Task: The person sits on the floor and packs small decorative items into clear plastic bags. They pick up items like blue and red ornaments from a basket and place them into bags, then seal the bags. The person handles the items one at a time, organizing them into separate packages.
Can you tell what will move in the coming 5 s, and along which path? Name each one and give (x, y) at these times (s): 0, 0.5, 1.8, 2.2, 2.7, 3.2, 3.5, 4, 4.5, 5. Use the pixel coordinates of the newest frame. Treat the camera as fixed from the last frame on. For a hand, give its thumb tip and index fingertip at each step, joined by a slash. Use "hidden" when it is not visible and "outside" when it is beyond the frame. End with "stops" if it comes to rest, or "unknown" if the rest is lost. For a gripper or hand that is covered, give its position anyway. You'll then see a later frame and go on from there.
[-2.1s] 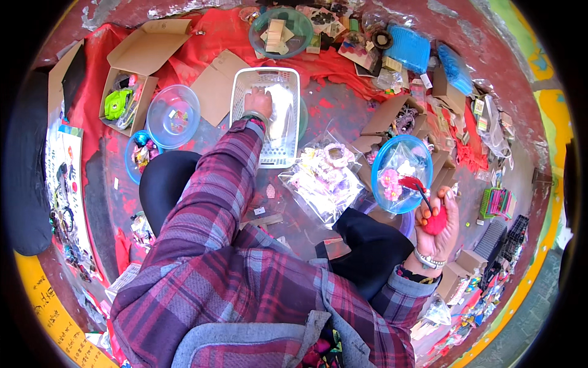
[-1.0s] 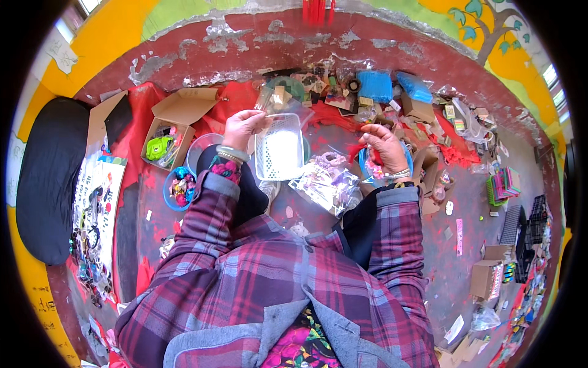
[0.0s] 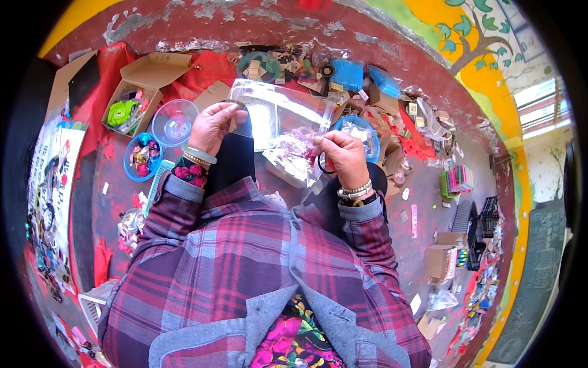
red pom-pom hair tie with tassel: (325, 160) (325, 154) hidden (331, 154) (319, 158) (331, 158) (341, 149) (330, 163) (325, 171) (323, 174)
clear plastic bag: (280, 115) (304, 144) (302, 146) (331, 159) (307, 136) (290, 120) (314, 143) (306, 149) (307, 154) (307, 160)
left hand: (230, 106)/(234, 101) (291, 140)/(299, 120) (285, 137)/(295, 127) (221, 112)/(220, 113) (234, 109)/(232, 93) (269, 90)/(276, 94) (297, 136)/(301, 140) (303, 140)/(296, 130) (308, 151)/(307, 147) (304, 157)/(307, 153)
right hand: (321, 138)/(318, 143) (331, 122)/(318, 139) (302, 139)/(309, 142) (333, 148)/(333, 150) (318, 138)/(308, 146) (354, 132)/(322, 135) (338, 142)/(332, 131) (324, 144)/(320, 145) (317, 148)/(312, 148) (314, 154)/(310, 154)

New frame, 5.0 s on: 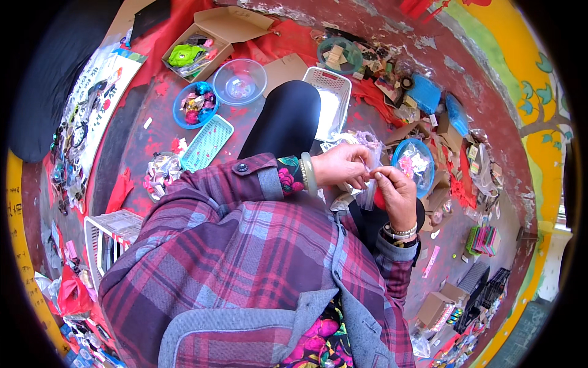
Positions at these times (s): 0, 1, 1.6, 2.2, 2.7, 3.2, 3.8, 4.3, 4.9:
red pom-pom hair tie with tassel: (379, 198) (373, 177) (377, 186) (382, 193) (391, 197) (394, 194) (389, 166) (415, 196) (405, 190)
clear plastic bag: (368, 177) (364, 175) (354, 183) (365, 178) (369, 178) (374, 165) (382, 165) (405, 172) (384, 160)
left hand: (366, 172)/(371, 169) (361, 164)/(365, 161) (368, 158)/(367, 167) (367, 161)/(370, 164) (370, 143)/(369, 157) (365, 130)/(371, 138) (371, 174)/(377, 165) (335, 113)/(339, 108) (380, 140)/(388, 136)
right hand: (378, 175)/(373, 172) (379, 175)/(380, 173) (375, 181)/(374, 181) (384, 181)/(381, 187) (390, 180)/(388, 183) (397, 176)/(391, 167) (389, 177)/(388, 173) (430, 178)/(422, 174) (421, 169)/(414, 164)

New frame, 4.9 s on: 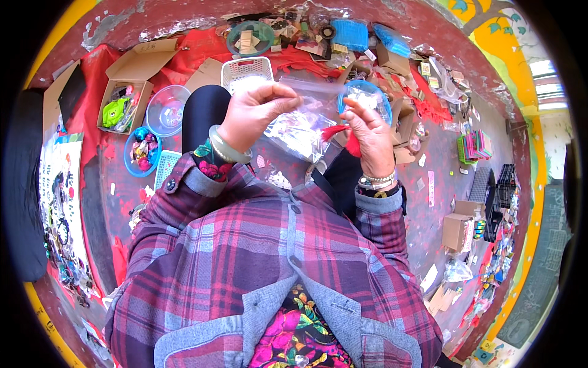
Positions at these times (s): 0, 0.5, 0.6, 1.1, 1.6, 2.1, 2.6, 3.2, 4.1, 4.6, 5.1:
red pom-pom hair tie with tassel: (347, 139) (340, 145) (342, 144) (342, 139) (342, 133) (362, 128) (365, 119) (315, 131) (312, 138) (304, 142) (303, 146)
clear plastic bag: (308, 120) (318, 106) (326, 103) (311, 127) (304, 138) (296, 136) (303, 135) (301, 146) stops
left hand: (291, 103)/(297, 95) (299, 126)/(317, 113) (304, 131)/(319, 117) (316, 132)/(319, 98) (293, 121)/(302, 111) (291, 116)/(291, 114) (297, 123)/(297, 122) (302, 127)/(303, 123) (302, 127)/(308, 128) (299, 122)/(305, 128) (300, 119)/(310, 124)
right hand: (354, 110)/(345, 108) (340, 115)/(328, 111) (340, 117)/(330, 110) (333, 141)/(320, 133) (330, 129)/(326, 120) (377, 111)/(361, 102) (374, 121)/(366, 108) (325, 137)/(322, 129) (326, 139)/(325, 134) (312, 144)/(306, 132) (314, 135)/(311, 133)

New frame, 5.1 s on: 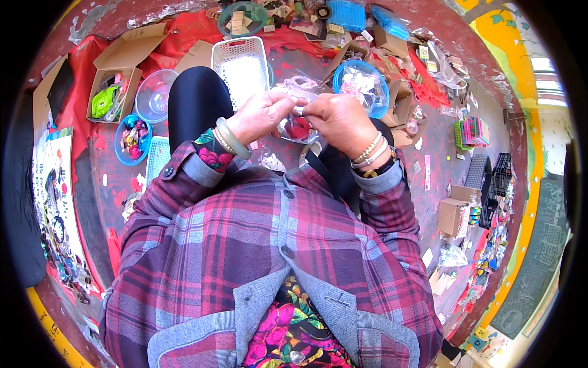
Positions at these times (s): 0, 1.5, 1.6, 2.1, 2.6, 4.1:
red pom-pom hair tie with tassel: (297, 127) (301, 90) (295, 94) (291, 101) (305, 109) (321, 87)
clear plastic bag: (296, 127) (300, 93) (300, 93) (306, 98) (311, 111) (318, 92)
left hand: (293, 99)/(305, 104) (273, 67)/(298, 70) (278, 67)/(299, 65) (277, 50)/(303, 62) (294, 119)/(304, 99) (147, 156)/(150, 156)
right hand: (308, 116)/(305, 113) (352, 93)/(351, 89) (352, 94)/(350, 91) (365, 85)/(354, 89) (367, 83)/(353, 80) (347, 77)/(338, 76)

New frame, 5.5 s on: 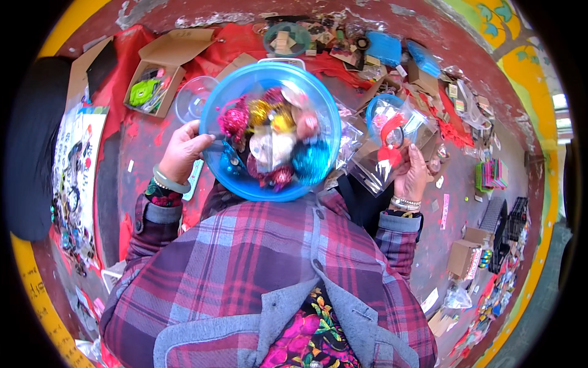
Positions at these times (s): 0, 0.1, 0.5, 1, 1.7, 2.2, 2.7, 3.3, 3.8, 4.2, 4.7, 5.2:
red pom-pom hair tie with tassel: (391, 144) (383, 139) (351, 134) (364, 136) (364, 137) (360, 136) (355, 135) (347, 138) (331, 147) (309, 159) (307, 156) (307, 155)
clear plastic bag: (390, 147) (384, 143) (358, 130) (364, 137) (364, 138) (363, 133) (358, 133) (351, 132) (335, 137) (311, 148) stops
beige mini hat in clear wrapper: (272, 147) (269, 152) (266, 147) (265, 143) (258, 136) (251, 111) (260, 92) (213, 106) (212, 92) (239, 50) (282, 64) (296, 77)
left hand: (210, 136)/(215, 127) (208, 140)/(213, 133) (205, 127)/(202, 118) (242, 129)/(256, 112) (244, 125)/(253, 117) (238, 102)/(242, 99) (235, 96)/(231, 93) (204, 90)/(205, 81) (196, 70)/(201, 68) (212, 27)/(221, 17) (271, 44)/(270, 35) (292, 56)/(292, 46)
right hand: (414, 147)/(409, 142) (408, 140)/(402, 134) (380, 123)/(366, 119) (387, 130)/(376, 119) (388, 130)/(377, 123) (384, 125)/(372, 121) (378, 126)/(367, 122) (372, 124)/(358, 123) (358, 128)/(344, 129) (339, 140)/(324, 140) (337, 138)/(321, 139) (338, 132)/(321, 138)

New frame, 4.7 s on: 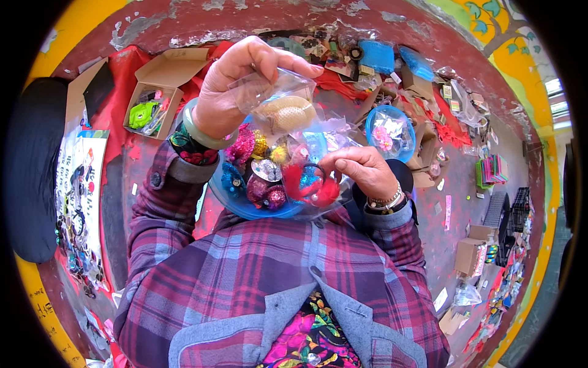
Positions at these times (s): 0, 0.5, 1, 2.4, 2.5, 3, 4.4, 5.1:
red pom-pom hair tie with tassel: (311, 182) (311, 182) (311, 180) (312, 146) (304, 135) (309, 147) (299, 165) (300, 165)
clear plastic bag: (316, 175) (316, 175) (312, 170) (328, 122) (327, 115) (330, 133) (318, 143) (320, 146)
beige mini hat in clear wrapper: (285, 109) (298, 119) (302, 134) (331, 129) (325, 124) (338, 142) (322, 155) (318, 151)
left hand: (271, 85)/(270, 74) (293, 96)/(292, 85) (302, 113)/(297, 106) (299, 106)/(316, 105) (290, 108)/(310, 106) (284, 109)/(309, 110) (289, 109)/(310, 111) (304, 120)/(318, 121)
right hand: (339, 164)/(323, 164) (339, 158)/(323, 164) (340, 157)/(322, 155) (367, 123)/(352, 107) (379, 130)/(365, 111) (382, 140)/(376, 127) (356, 130)/(347, 126) (345, 132)/(339, 121)

